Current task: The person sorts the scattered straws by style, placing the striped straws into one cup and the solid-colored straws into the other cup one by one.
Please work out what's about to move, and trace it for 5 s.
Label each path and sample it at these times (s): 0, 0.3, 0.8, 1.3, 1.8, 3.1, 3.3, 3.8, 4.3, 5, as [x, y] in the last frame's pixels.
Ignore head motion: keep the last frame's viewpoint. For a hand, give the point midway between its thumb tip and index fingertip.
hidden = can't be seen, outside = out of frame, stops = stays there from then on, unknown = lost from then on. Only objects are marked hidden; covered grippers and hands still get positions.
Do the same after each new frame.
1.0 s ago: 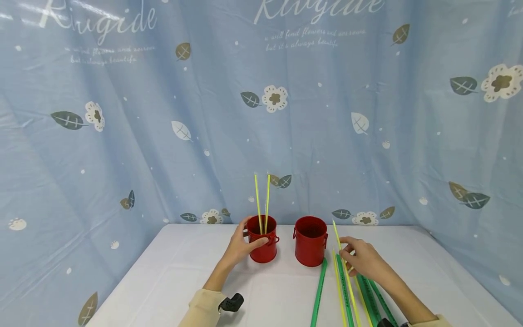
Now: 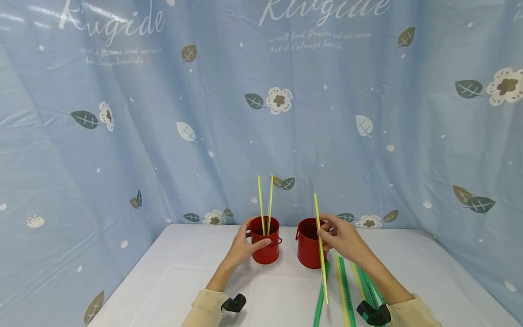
yellow wrapped straw: [321, 248] [312, 241] [302, 232] [295, 214] [286, 193] [275, 208] stops
right hand: [316, 228] [307, 221] [298, 215] [292, 198] [285, 179] [274, 203] [273, 206] [272, 208] [276, 203] [277, 203]

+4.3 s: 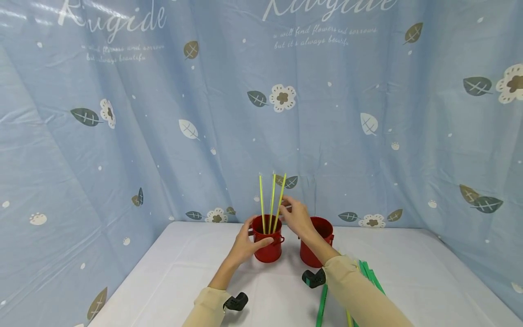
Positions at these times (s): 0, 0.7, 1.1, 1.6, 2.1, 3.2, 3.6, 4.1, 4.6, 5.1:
yellow wrapped straw: [349, 317] [349, 317] [349, 317] [349, 317] [349, 317] [349, 317] [349, 317] [350, 299] [352, 301] [353, 302]
right hand: [278, 202] [280, 202] [288, 214] [305, 230] [324, 239] [336, 265] [337, 270] [339, 275] [336, 278] [337, 282]

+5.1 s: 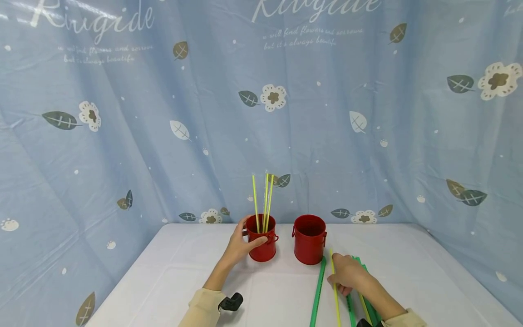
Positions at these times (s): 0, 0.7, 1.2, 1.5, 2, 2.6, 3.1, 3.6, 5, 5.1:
yellow wrapped straw: [336, 292] [339, 290] [339, 287] [341, 283] [345, 277] [344, 273] [341, 263] [336, 255] [315, 238] [313, 237]
right hand: [330, 278] [333, 276] [334, 269] [334, 264] [335, 257] [336, 252] [334, 242] [329, 236] [309, 221] [308, 219]

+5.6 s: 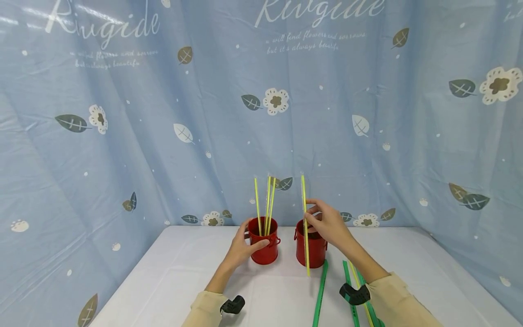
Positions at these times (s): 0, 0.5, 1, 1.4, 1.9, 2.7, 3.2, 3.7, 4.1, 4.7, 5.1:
yellow wrapped straw: [306, 225] [295, 209] [288, 195] [284, 191] [282, 189] [276, 202] [275, 208] stops
right hand: [303, 211] [293, 196] [287, 183] [284, 178] [283, 175] [275, 195] [273, 203] [271, 207] [270, 207] [271, 209] [276, 210]

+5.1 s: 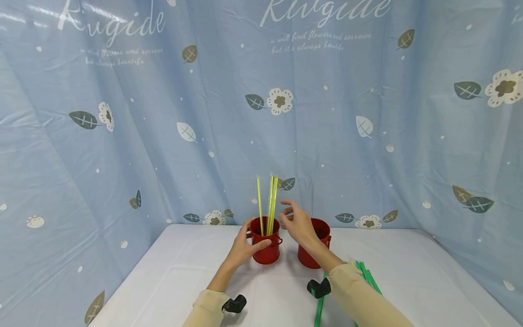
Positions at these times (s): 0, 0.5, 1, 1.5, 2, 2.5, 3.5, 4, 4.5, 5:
right hand: [278, 209] [285, 215] [289, 226] [301, 233] [313, 236] [325, 234] [338, 241] [341, 258] [345, 265] [352, 270]

